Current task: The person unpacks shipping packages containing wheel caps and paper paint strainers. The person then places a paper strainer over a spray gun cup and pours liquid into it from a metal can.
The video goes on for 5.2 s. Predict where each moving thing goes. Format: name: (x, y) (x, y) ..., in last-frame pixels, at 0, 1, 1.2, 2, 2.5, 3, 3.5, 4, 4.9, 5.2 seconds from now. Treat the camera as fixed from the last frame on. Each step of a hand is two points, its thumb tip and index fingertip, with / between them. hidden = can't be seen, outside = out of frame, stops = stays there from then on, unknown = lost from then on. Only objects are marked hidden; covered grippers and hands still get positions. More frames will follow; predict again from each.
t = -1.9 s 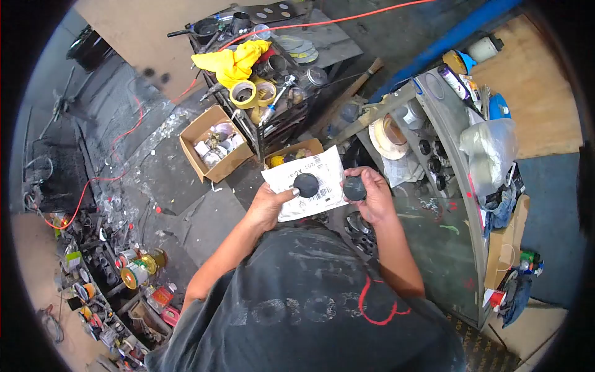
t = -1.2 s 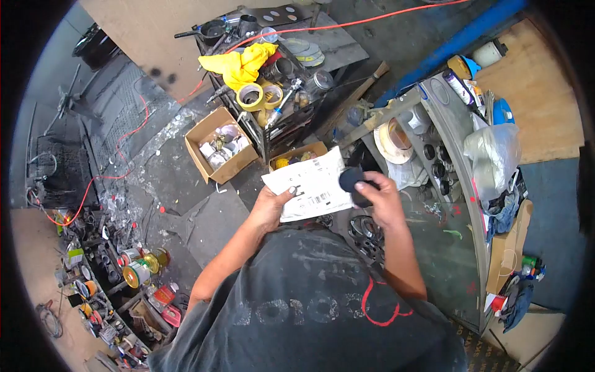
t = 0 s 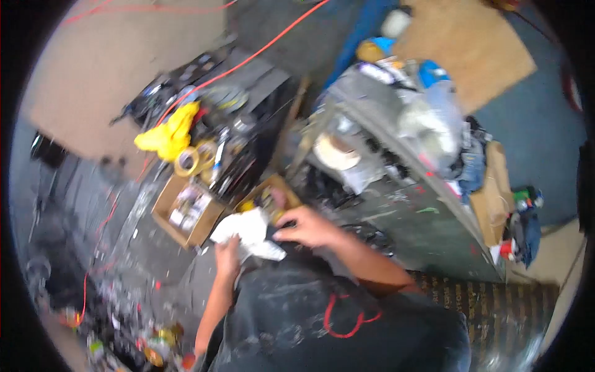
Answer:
white mailer envelope: (245, 232) (257, 233) (259, 231) (259, 226) (244, 254) (241, 252) (239, 228) (238, 226) (260, 229) (265, 233)
black round wheel cap: (272, 232) (285, 230) (289, 233) (288, 217) (271, 235) (262, 232) (251, 228) (263, 223) hidden hidden
stack of black wheel caps: hidden (302, 237) (306, 238) (306, 224) (290, 226) (289, 237) (278, 232) (283, 221) (289, 220) (290, 220)
left hand: (236, 235)/(236, 227) (249, 237)/(244, 222) (248, 237)/(244, 221) (246, 235)/(242, 226) (240, 252)/(252, 222) (226, 252)/(234, 246) (242, 247)/(242, 237) (249, 242)/(249, 233) (248, 243)/(247, 234) (253, 242)/(253, 236)
right hand: (276, 238)/(277, 229) (291, 235)/(290, 227) (296, 234)/(286, 229) (296, 222)/(293, 216) (281, 237)/(279, 227) (288, 245)/(278, 234) (263, 235)/(264, 225) (270, 228)/(276, 219) (278, 227)/(280, 219) (279, 230)/(284, 224)

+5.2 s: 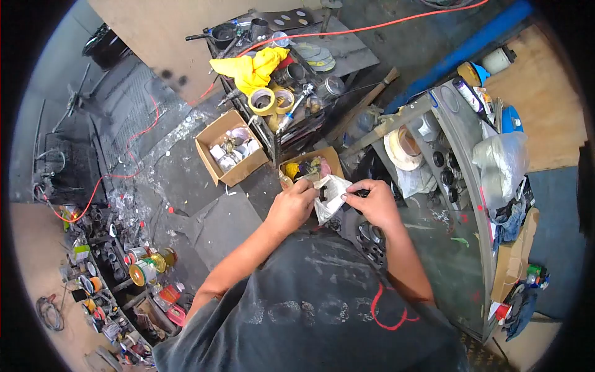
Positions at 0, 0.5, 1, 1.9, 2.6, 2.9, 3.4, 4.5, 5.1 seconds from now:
white mailer envelope: (329, 197) (329, 201) (328, 195) (334, 193) (349, 201) (374, 191) (478, 99) (474, 108) (474, 108)
stack of black wheel caps: (359, 194) (345, 187) (349, 183) hidden hidden hidden hidden hidden hidden
left hand: (313, 201)/(316, 195) (317, 204)/(319, 198) (318, 201)/(320, 194) (320, 203)/(324, 196) (338, 208)/(340, 187) (370, 192)/(372, 181) (473, 83)/(463, 67) (495, 184)/(505, 176) (513, 182)/(520, 164)
right hand: (346, 199)/(350, 195) (336, 184)/(342, 176) (346, 191)/(347, 170) (351, 201)/(360, 165) (364, 207)/(371, 183) (400, 209)/(401, 197) (418, 235)/(416, 223) (502, 250)/(505, 224) (502, 210)/(510, 191)

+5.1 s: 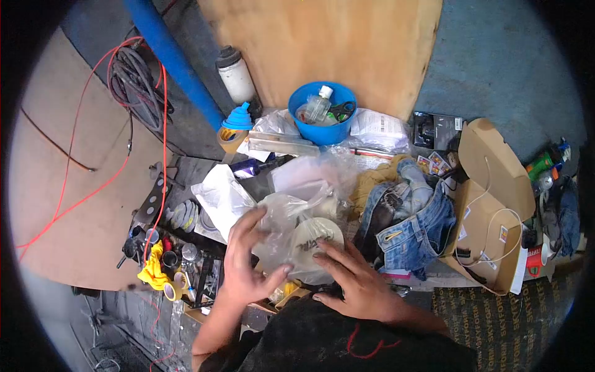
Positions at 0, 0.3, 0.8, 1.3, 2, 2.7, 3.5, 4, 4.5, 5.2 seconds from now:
clear plastic bag of lidded cups: (302, 228) (303, 232) (292, 254) (299, 255) (305, 233) (304, 231) (288, 233) stops
clear packet of white paper strainers: (305, 174) (305, 174) (305, 174) (305, 174) (305, 174) (305, 174) (305, 174) (299, 168) (314, 179) (448, 164)
left hand: (288, 265)/(269, 237) (319, 216)/(320, 192) (249, 272)/(248, 265) (253, 272)/(256, 258) (317, 217)/(319, 199) (322, 209)/(327, 197) (304, 293)/(297, 276) (276, 352)/(285, 326) (275, 345)/(281, 319) (237, 240)/(222, 216)
right hand: (320, 297)/(318, 258) (322, 295)/(320, 260) (325, 291)/(347, 229) (315, 270)/(320, 230) (335, 244)/(328, 222) (343, 236)/(335, 219) (365, 191)/(362, 163) (336, 171)/(355, 163) (367, 140)/(373, 139) (507, 122)/(508, 134)

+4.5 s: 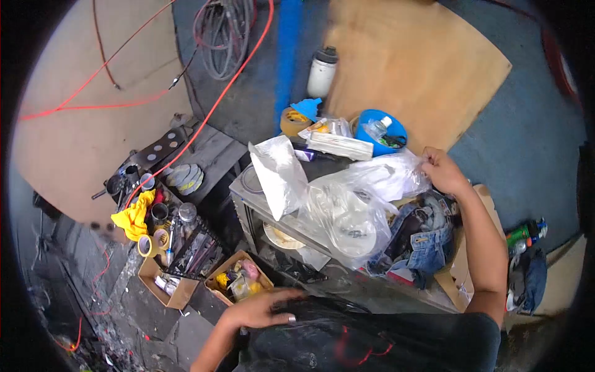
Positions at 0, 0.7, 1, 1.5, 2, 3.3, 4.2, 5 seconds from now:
clear packet of white paper strainers: (386, 177) (474, 186) (477, 196) (343, 344) outside outside outside outside
left hand: (296, 323)/(303, 298) (285, 209)/(279, 181) (262, 202)/(257, 181) (292, 356)/(296, 317) (188, 371)/(210, 362) outside outside/(195, 367) (196, 371)/(211, 365)
right hand: (421, 166)/(424, 167) (509, 180)/(508, 187) (517, 192)/(516, 197) (374, 329)/(380, 322) outside outside outside outside

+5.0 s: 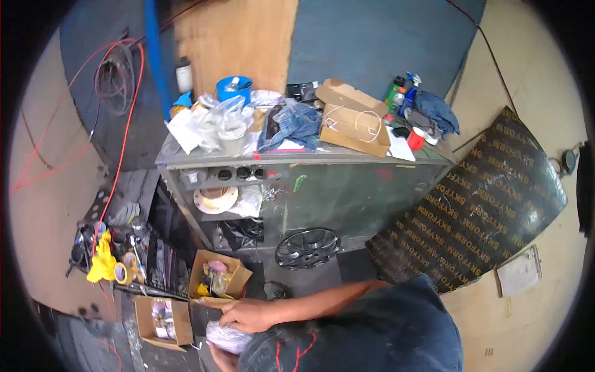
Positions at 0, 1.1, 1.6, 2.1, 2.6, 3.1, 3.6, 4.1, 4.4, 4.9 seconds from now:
clear packet of white paper strainers: (229, 337) (235, 325) (236, 337) (235, 337) (227, 339) (231, 339) (233, 339) (219, 337) (225, 330) (226, 331)
left hand: (208, 339)/(217, 326) (239, 330)/(238, 328) (235, 340)/(233, 339) (238, 350)/(234, 350) (236, 354)/(231, 350) (247, 360)/(243, 357) (214, 370)/(215, 360) (207, 338)/(209, 322) (202, 341)/(212, 329) (208, 341)/(215, 331)
right hand: (232, 329)/(227, 325) (229, 324)/(234, 323) (238, 334)/(233, 329) (241, 334)/(236, 328) (244, 346)/(235, 342) (254, 349)/(245, 342) (241, 322)/(244, 323) (228, 320)/(229, 315) (244, 325)/(236, 324) (251, 326)/(242, 322)

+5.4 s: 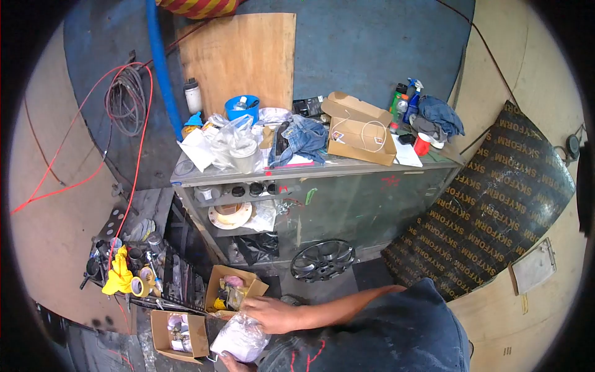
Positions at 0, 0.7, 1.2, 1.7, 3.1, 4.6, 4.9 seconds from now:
clear packet of white paper strainers: (241, 339) (243, 336) (239, 332) (235, 333) (238, 333) (179, 213) (186, 130)
single white paper strainer: hidden hidden hidden hidden hidden (281, 270) (285, 251)
left hand: (223, 352)/(227, 342) (227, 352)/(220, 341) (219, 344)/(213, 337) (212, 348)/(214, 338) (218, 350)/(216, 338) (167, 241)/(174, 230) (179, 143)/(184, 144)
right hand: (255, 326)/(243, 315) (254, 322)/(244, 315) (258, 323)/(247, 319) (254, 324)/(244, 319) (253, 321)/(241, 317) (273, 264)/(277, 261) (278, 244)/(282, 241)

